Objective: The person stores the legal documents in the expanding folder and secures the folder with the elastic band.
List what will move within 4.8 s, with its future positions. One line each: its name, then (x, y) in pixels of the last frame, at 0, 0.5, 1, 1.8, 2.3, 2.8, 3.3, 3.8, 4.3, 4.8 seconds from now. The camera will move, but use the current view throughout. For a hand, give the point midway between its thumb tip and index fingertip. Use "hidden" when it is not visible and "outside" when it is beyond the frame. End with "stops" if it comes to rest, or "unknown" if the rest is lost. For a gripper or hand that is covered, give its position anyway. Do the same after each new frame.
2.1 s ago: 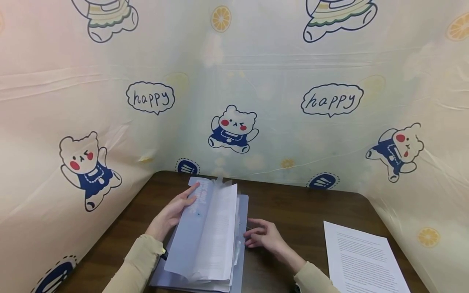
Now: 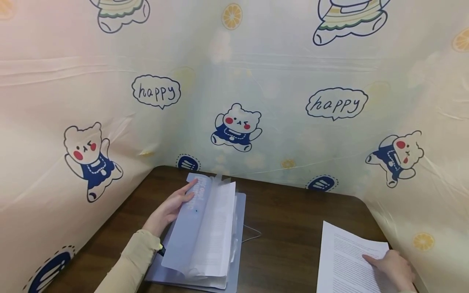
white printed documents: (354, 264) (355, 263) (340, 247) (312, 218) (289, 222) (261, 236) (256, 239) (254, 232) (248, 238) (245, 235)
left hand: (188, 187) (189, 187) (190, 187) (190, 188) (191, 188) (192, 189) (193, 189) (194, 189) (196, 191) (199, 192)

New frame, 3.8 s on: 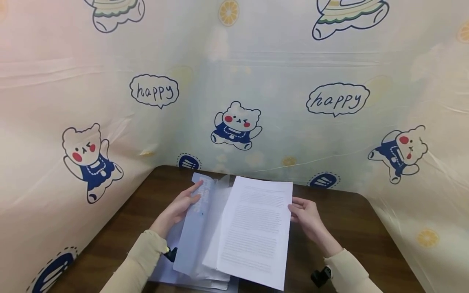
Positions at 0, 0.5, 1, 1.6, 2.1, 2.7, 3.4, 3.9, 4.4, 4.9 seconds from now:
white printed documents: (254, 231) (248, 238) (246, 235) (234, 237) (234, 236) (230, 237) (230, 236) (224, 236) (227, 234) (228, 234)
right hand: (281, 203) (272, 209) (266, 205) (253, 206) (252, 206) (247, 208) (243, 231) (232, 232) (239, 227) (235, 228)

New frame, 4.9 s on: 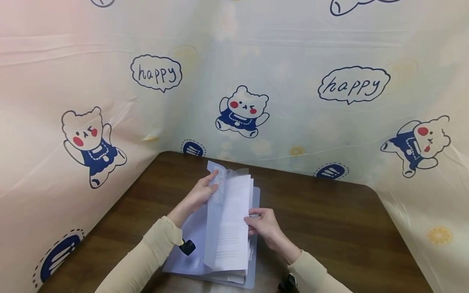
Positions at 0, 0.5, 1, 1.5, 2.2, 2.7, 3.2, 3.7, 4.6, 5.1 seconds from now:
white printed documents: (232, 223) (232, 228) (238, 230) (243, 222) (249, 200) hidden hidden hidden hidden hidden
left hand: (211, 178) (215, 182) (222, 186) (229, 188) (245, 196) (249, 201) (249, 207) (236, 209) (205, 207) (194, 211)
right hand: (238, 218) (234, 225) (239, 229) (233, 250) (235, 260) stops

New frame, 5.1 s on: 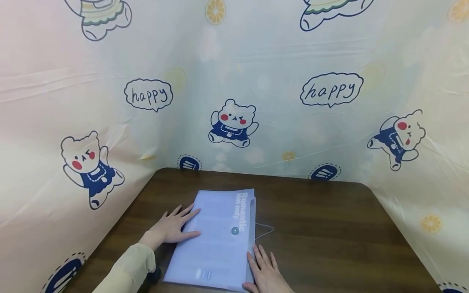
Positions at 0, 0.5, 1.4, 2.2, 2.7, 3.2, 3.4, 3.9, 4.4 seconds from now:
right hand: (237, 268) (239, 268) (263, 226) (257, 235) (243, 243) (233, 230) (230, 232) (224, 232) (221, 232)

